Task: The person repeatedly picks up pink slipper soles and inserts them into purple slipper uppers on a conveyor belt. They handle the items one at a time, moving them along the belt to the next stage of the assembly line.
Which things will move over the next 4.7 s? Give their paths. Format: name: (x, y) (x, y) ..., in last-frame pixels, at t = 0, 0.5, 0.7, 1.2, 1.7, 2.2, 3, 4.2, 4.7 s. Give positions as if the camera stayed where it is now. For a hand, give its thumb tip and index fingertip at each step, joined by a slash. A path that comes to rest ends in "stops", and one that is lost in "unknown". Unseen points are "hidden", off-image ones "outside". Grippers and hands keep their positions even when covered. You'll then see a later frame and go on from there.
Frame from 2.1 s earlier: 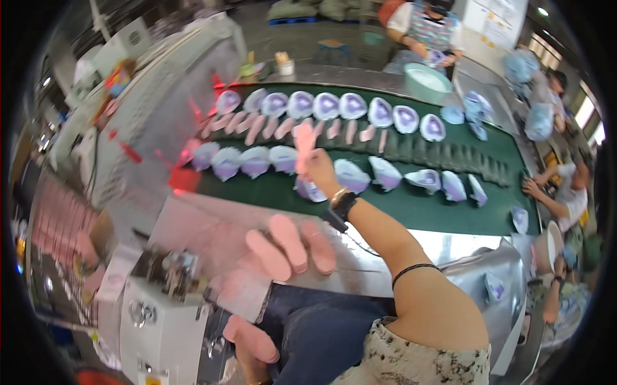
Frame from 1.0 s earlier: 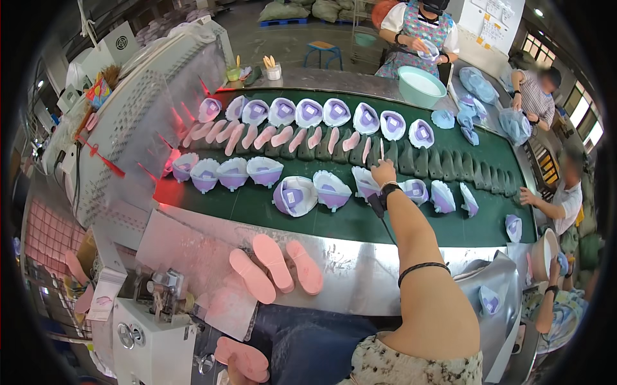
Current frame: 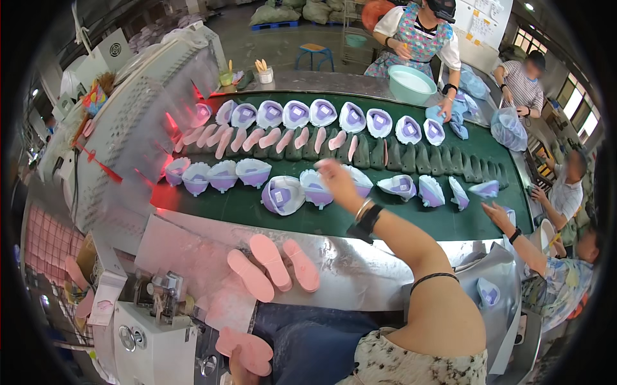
pink insole: hidden (212, 312) (188, 287) (182, 282) (293, 158) (361, 151) stops
pink insole: hidden hidden hidden hidden hidden hidden (204, 294) (196, 218) (398, 162)
stack of pink insoles: (245, 350) (245, 363) (250, 369) (249, 372) (250, 360) (256, 355) (258, 369) (256, 367) (258, 359)
left hand: (238, 347)/(244, 340) (229, 356)/(240, 348) (231, 363)/(246, 353) (233, 368)/(244, 360) (237, 356)/(242, 348) (244, 350)/(250, 342) (238, 363)/(257, 354) (242, 367)/(250, 361) (248, 352)/(255, 345)
right hand: (322, 180)/(321, 172) (221, 304)/(222, 301) (193, 276)/(196, 273) (181, 268)/(185, 264) (293, 173)/(297, 172) (334, 160)/(335, 152) (197, 280)/(202, 276) (203, 225)/(206, 227) (398, 170)/(399, 166)

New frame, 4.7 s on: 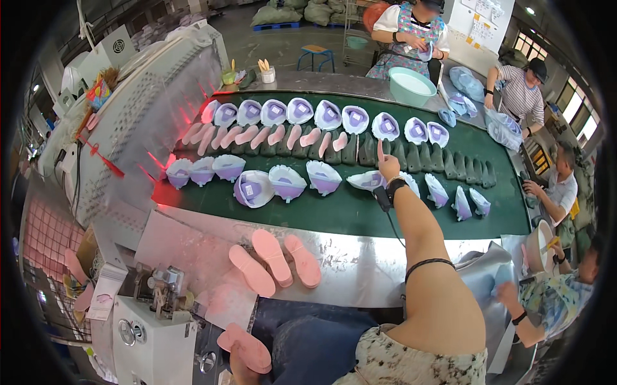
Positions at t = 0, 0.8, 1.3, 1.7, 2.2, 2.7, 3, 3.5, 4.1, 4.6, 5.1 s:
pink insole: hidden (216, 300) (180, 265) (176, 226) (392, 154) stops
pink insole: hidden hidden hidden hidden hidden hidden (238, 324) (186, 263) (206, 207) (412, 158) (403, 155)
stack of pink insoles: (246, 347) (232, 353) (247, 362) (243, 364) (255, 349) (258, 345) (252, 352) (256, 361) (256, 361) (253, 349) (252, 339)
left hand: (236, 340)/(243, 334) (212, 347)/(226, 336) (227, 357)/(242, 346) (227, 360)/(241, 352) (243, 344)/(250, 338) (250, 337)/(260, 330) (240, 346)/(250, 340) (242, 354)/(255, 349) (243, 358)/(249, 351) (244, 344)/(248, 335) (247, 335)/(245, 325)
right hand: (380, 161)/(381, 156) (221, 297)/(218, 288) (194, 258)/(190, 246) (183, 240)/(185, 240) (383, 165)/(387, 162) (290, 227)/(288, 226) (244, 312)/(247, 308) (202, 261)/(201, 253) (209, 216)/(213, 217) (407, 169)/(409, 166) (262, 299)/(262, 297)

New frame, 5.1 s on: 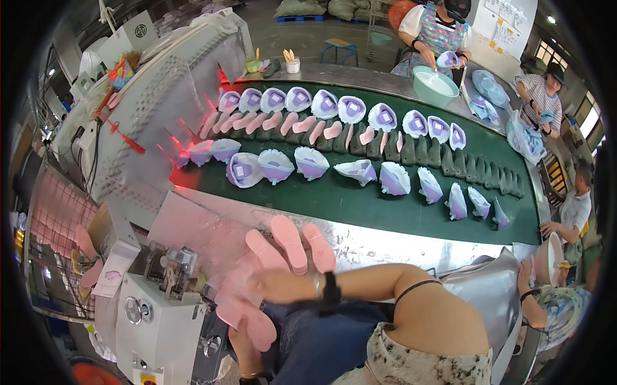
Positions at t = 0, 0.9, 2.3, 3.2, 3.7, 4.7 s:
pink insole: hidden (192, 257) (409, 153) stops
pink insole: hidden hidden hidden (196, 251) (205, 210) (419, 152)
stack of pink insoles: (248, 321) (255, 352) (260, 338) (262, 356) (258, 350) (265, 336)
left hand: (243, 318)/(242, 309) (241, 348)/(251, 338) (250, 333)/(259, 326) (244, 350)/(259, 339) (244, 347)/(253, 340) (254, 327)/(261, 321)
right hand: (257, 281)/(257, 280) (202, 239)/(202, 227) (343, 179)/(342, 174) (213, 249)/(211, 235) (206, 223)/(210, 223) (318, 204)/(317, 202)

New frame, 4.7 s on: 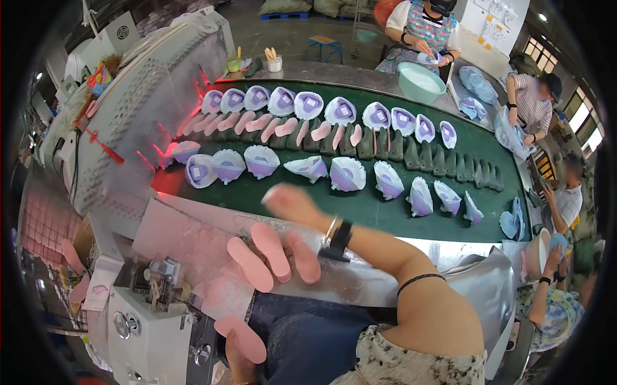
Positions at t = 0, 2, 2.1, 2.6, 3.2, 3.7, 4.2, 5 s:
pink insole: hidden hidden hidden hidden (199, 266) (187, 256) (361, 147) (412, 157)
stack of pink insoles: (241, 339) (244, 344) (245, 343) (249, 336) (247, 359) (255, 364) (253, 350) (255, 350)
left hand: (229, 330)/(237, 324) (236, 336)/(242, 329) (235, 337)/(242, 329) (240, 329)/(248, 330) (224, 353)/(246, 340) (236, 359)/(258, 350) (231, 339)/(252, 338) (240, 342)/(261, 338)
right hand: (277, 206)/(277, 204) (402, 163)/(404, 162) (403, 166)/(406, 163) (279, 228)/(277, 226) (194, 260)/(195, 253) (176, 254)/(185, 249) (354, 164)/(360, 158) (414, 165)/(413, 159)

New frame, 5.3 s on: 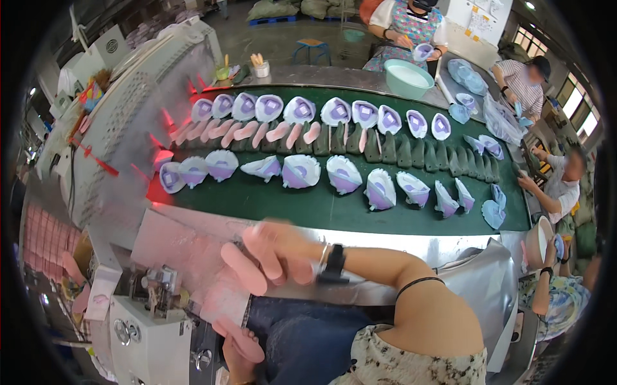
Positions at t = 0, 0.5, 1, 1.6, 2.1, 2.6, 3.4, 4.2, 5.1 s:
pink insole: hidden (203, 285) (185, 269) (268, 162) (398, 153) (395, 153) stops
stack of pink insoles: (240, 339) (227, 370) (236, 370) (243, 355) (254, 344) (232, 338) (178, 289) (398, 155) (400, 155)
thick bundle of pink insoles: (299, 268) (299, 268) (299, 268) (299, 268) (299, 268) (299, 268) (299, 268) (299, 268) (319, 262)
left hand: (224, 331)/(238, 328) (218, 356)/(235, 348) (222, 359)/(243, 348) (220, 342)/(240, 334) (231, 332)/(246, 324) (225, 327)/(228, 317) (246, 357)/(253, 349) (240, 344)/(252, 335) (277, 316)/(288, 312)
right hand: (270, 235)/(264, 231) (201, 276)/(198, 271) (182, 251)/(181, 243) (271, 174)/(272, 176) (393, 166)/(396, 157) (239, 326)/(236, 319) (190, 257)/(190, 246) (395, 162)/(396, 161) (312, 252)/(314, 229)

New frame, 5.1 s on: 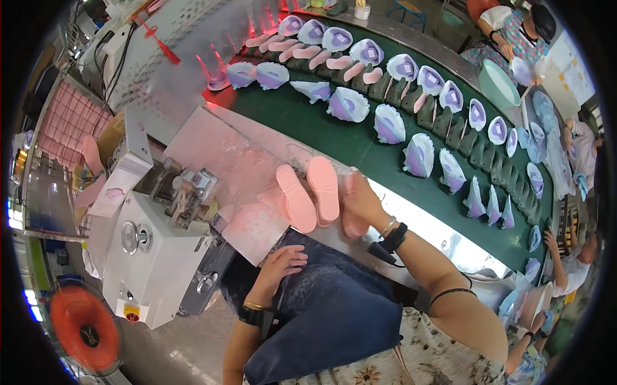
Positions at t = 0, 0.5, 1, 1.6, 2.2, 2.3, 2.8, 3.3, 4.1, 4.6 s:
thick bundle of pink insoles: (355, 205) (295, 231) (227, 247) (240, 258) (244, 249) (245, 249) (255, 251) (266, 259) (305, 234) (306, 271)
thin white band: hidden (301, 209) (231, 219) (235, 240) (236, 233) (237, 231) (239, 239) (191, 241) hidden hidden
left hand: (291, 250)/(302, 249) (294, 263)/(285, 233) (245, 263)/(231, 245) (232, 252)/(226, 248) (236, 240)/(228, 234) (237, 238)/(230, 233) (237, 245)/(234, 241) (186, 233)/(191, 225) (253, 275)/(251, 263) (283, 289)/(289, 286)
right hand: (346, 194)/(355, 170) (306, 212)/(303, 176) (249, 235)/(242, 232) (267, 231)/(256, 238) (270, 224)/(256, 231) (270, 223)/(257, 229) (272, 231)/(259, 237) (283, 249)/(272, 240) (336, 199)/(284, 219) (330, 223)/(280, 253)

